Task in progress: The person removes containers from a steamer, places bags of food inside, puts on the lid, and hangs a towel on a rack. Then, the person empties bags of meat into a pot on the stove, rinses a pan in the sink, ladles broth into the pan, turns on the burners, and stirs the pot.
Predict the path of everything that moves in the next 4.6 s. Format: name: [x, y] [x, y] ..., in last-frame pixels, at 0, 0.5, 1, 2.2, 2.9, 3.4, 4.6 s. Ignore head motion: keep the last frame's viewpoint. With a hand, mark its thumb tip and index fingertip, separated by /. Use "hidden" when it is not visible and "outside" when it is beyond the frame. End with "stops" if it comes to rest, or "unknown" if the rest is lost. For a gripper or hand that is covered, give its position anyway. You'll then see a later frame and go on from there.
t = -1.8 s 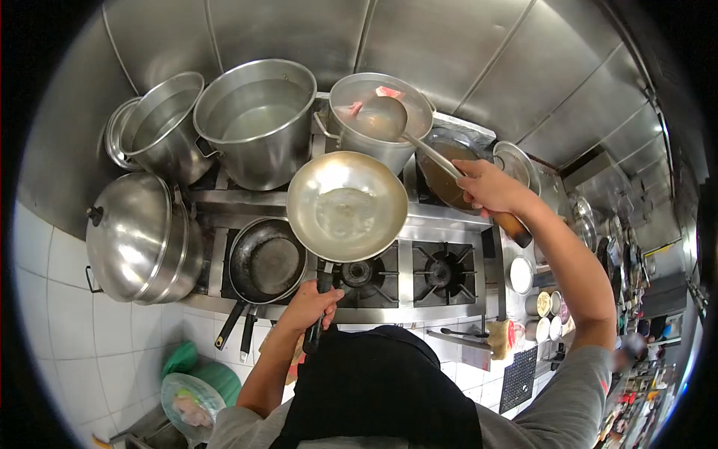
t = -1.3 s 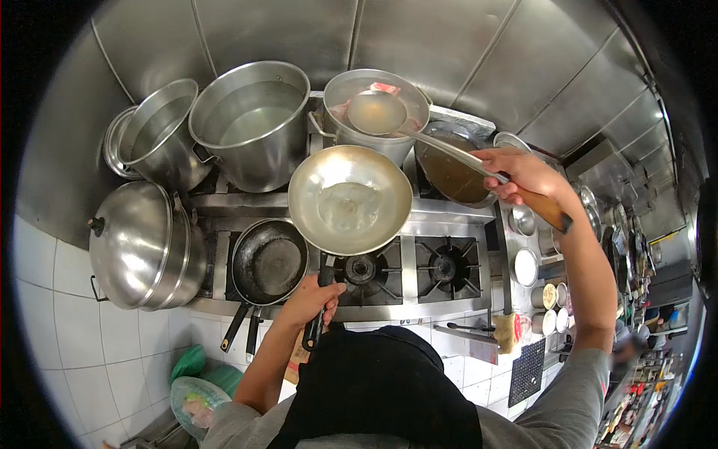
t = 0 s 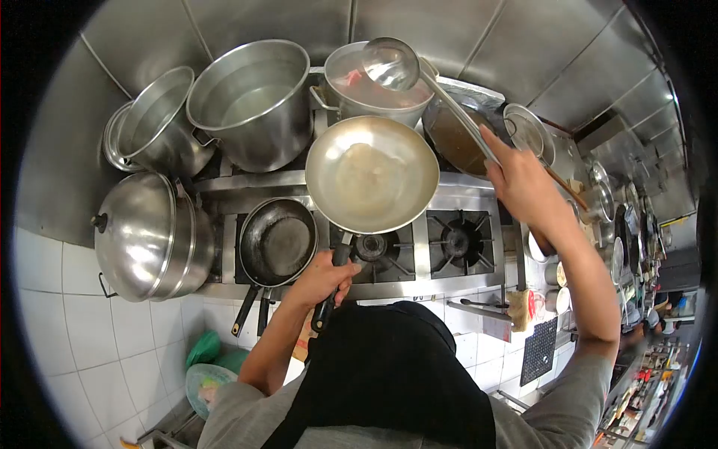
silver frying pan with black handle: [371, 176] [362, 176] [359, 174] [372, 178] [360, 181] [354, 179] [363, 256]
long steel ladle with wooden handle: [452, 108] [424, 119] [439, 110] [453, 173] [428, 116] [436, 115] [472, 263]
left hand: [359, 268]/[347, 278] [353, 270]/[342, 278] [350, 267]/[338, 275] [360, 267]/[347, 274] [351, 274]/[337, 282] [346, 274]/[333, 281] [381, 341]/[369, 353]
right hand: [495, 168]/[488, 130] [456, 141]/[446, 125] [474, 121]/[458, 116] [504, 247]/[501, 204] [456, 143]/[448, 118] [465, 123]/[453, 122] [530, 297]/[513, 269]

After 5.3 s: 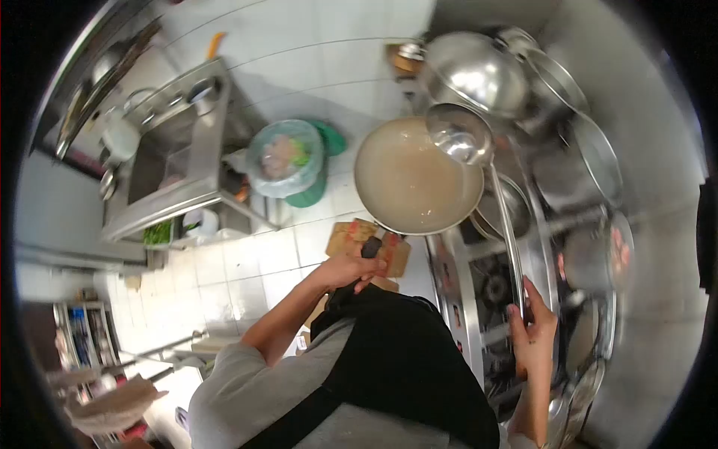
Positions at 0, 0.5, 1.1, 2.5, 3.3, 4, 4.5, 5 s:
silver frying pan with black handle: [417, 178] [228, 130] [159, 154] [429, 131] [502, 200] stops
long steel ladle with wooden handle: [504, 219] [363, 109] [342, 132] [487, 334] [520, 442] [524, 434] hidden hidden
left hand: [385, 264]/[373, 270] [236, 193]/[229, 203] [174, 187]/[173, 192] [368, 186]/[357, 188] [464, 211]/[455, 205] [444, 298]/[441, 292] [411, 304]/[410, 290] [373, 287]/[389, 270]
right hand: [515, 310]/[527, 281] [405, 188]/[406, 156] [375, 189]/[377, 166] [469, 384]/[475, 367] [495, 448]/outside [499, 442]/[509, 442] [447, 361]/[446, 358] [451, 327]/[449, 322]

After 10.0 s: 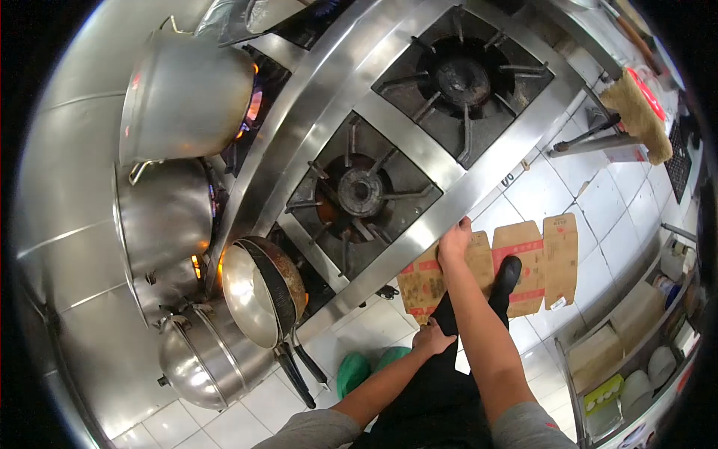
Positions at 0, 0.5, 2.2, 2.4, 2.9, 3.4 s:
left hand: [456, 337]/[429, 317] [445, 325]/[424, 314] [464, 385]/[463, 383] [454, 374]/[453, 371] [456, 374]/[455, 375] [426, 346]/[421, 345]
right hand: [453, 213]/[453, 214] [501, 305]/[496, 299] [640, 267]/[627, 266] unknown

